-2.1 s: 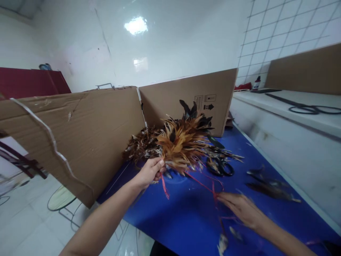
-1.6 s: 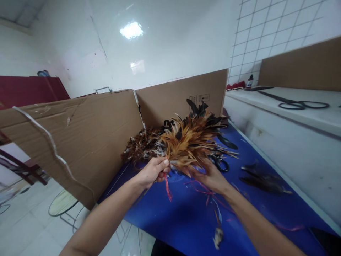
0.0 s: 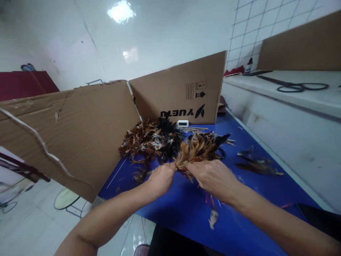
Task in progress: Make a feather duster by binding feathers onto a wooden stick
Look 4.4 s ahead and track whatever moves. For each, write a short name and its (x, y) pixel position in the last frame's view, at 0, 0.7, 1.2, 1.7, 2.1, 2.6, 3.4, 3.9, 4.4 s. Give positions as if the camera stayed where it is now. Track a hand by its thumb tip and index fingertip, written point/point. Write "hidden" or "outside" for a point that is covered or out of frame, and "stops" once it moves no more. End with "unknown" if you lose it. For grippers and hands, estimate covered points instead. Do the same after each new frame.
brown feather duster on wooden stick: (193, 152) (210, 194) (176, 148) (159, 142) (171, 146) (178, 149) (178, 152) (179, 152) (191, 157)
red plastic string: (209, 197) (234, 196) (213, 183) (201, 175) (217, 174) (216, 175) (213, 177) (215, 177) (219, 176)
left hand: (169, 172)/(175, 173) (176, 189)/(181, 185) (161, 164)/(161, 173) (153, 155)/(151, 162) (163, 160)/(160, 166) (169, 164)/(167, 173) (170, 166)/(169, 175) (171, 166)/(170, 176) (170, 177)/(175, 171)
right hand: (196, 170)/(192, 173) (185, 163)/(186, 166) unknown

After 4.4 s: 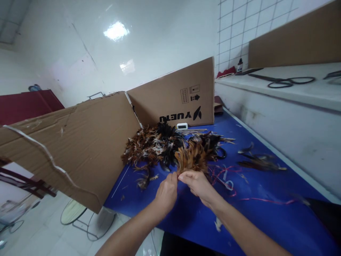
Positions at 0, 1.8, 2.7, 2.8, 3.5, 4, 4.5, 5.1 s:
brown feather duster on wooden stick: (191, 159) (152, 150) (177, 154) (177, 155) (178, 157) (179, 156) (181, 157) (187, 154)
red plastic string: (218, 176) (203, 164) (217, 170) (217, 170) (216, 171) (219, 170) stops
left hand: (172, 181)/(177, 175) (149, 164)/(147, 170) (173, 171)/(172, 178) (175, 171)/(173, 178) (179, 175)/(180, 180) (176, 182)/(183, 179) (175, 179)/(180, 172) (173, 175)/(182, 167)
right hand: (179, 176)/(181, 183) (220, 149)/(220, 152) (176, 173)/(176, 178) (177, 172)/(177, 177) (177, 173)/(179, 178) (179, 172)/(180, 177) (177, 172)/(181, 177) (180, 172)/(189, 176)

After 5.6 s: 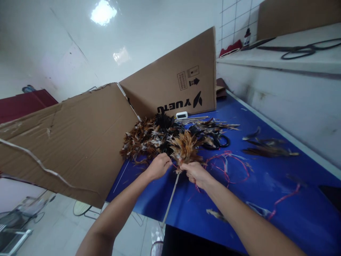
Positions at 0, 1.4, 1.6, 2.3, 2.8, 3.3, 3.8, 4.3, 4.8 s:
left hand: (172, 162)/(171, 166) (183, 168)/(185, 170) (183, 169)/(186, 171) (183, 172)/(187, 173) (184, 171)/(186, 173) (182, 170)/(181, 172) stops
right hand: (181, 167)/(188, 169) (188, 171)/(189, 176) (188, 171)/(188, 176) (187, 178)/(190, 186) (189, 172)/(184, 171) (187, 171)/(186, 177) (184, 166)/(181, 170) (186, 169)/(182, 170) (186, 171)/(184, 172)

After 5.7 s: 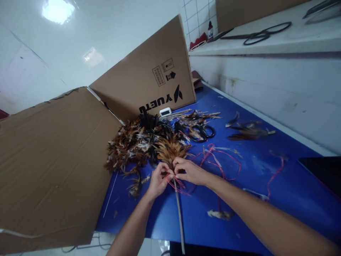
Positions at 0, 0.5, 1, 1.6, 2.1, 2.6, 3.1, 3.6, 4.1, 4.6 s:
left hand: (174, 176)/(168, 170) (173, 173)/(168, 169) (173, 170)/(172, 168) (173, 169)/(175, 166) (174, 168)/(173, 164) (173, 167)/(175, 165) (173, 166)/(175, 162) (172, 166)/(173, 158) (172, 165)/(172, 156) (172, 166)/(171, 155)
right hand: (176, 176)/(177, 178) (175, 173)/(177, 175) (177, 172)/(179, 173) (176, 171)/(178, 172) (176, 169)/(177, 172) (177, 170)/(178, 170) (177, 165)/(174, 163) stops

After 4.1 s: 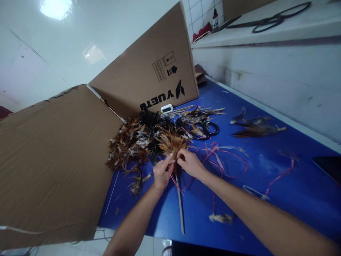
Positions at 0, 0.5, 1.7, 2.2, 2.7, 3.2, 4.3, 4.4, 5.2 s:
left hand: (173, 164)/(173, 154) (173, 164)/(172, 153) (173, 164)/(170, 153) (173, 164)/(170, 153) (172, 164)/(170, 153) (173, 164)/(170, 152) (170, 166)/(172, 160) (170, 166)/(173, 162) (167, 160)/(167, 163)
right hand: (180, 160)/(177, 160) (178, 161)/(176, 162) (177, 163)/(175, 165) (176, 162)/(175, 164) (178, 162)/(177, 163) (180, 161)/(179, 163) (184, 160)/(183, 164) (185, 160)/(184, 165) (184, 151)/(186, 154)

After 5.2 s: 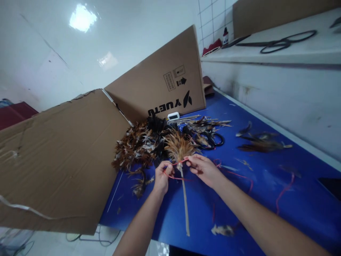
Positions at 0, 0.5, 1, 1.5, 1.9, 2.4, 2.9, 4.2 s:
red plastic string: (220, 166) (218, 168) (217, 168) (217, 168) (219, 168) (219, 166) (222, 166) (226, 173)
left hand: (172, 165)/(172, 168) (170, 160)/(169, 165) (170, 163)/(171, 167) (169, 163)/(170, 166) (177, 163)/(177, 167) (183, 168)/(185, 170) (185, 169)/(185, 174) (185, 171)/(187, 173)
right hand: (188, 158)/(190, 161) (185, 159)/(190, 163) (185, 161)/(189, 165) (185, 161)/(190, 165) (183, 162)/(189, 166) (182, 163)/(187, 166) (186, 160)/(190, 164) (192, 168)/(183, 164)

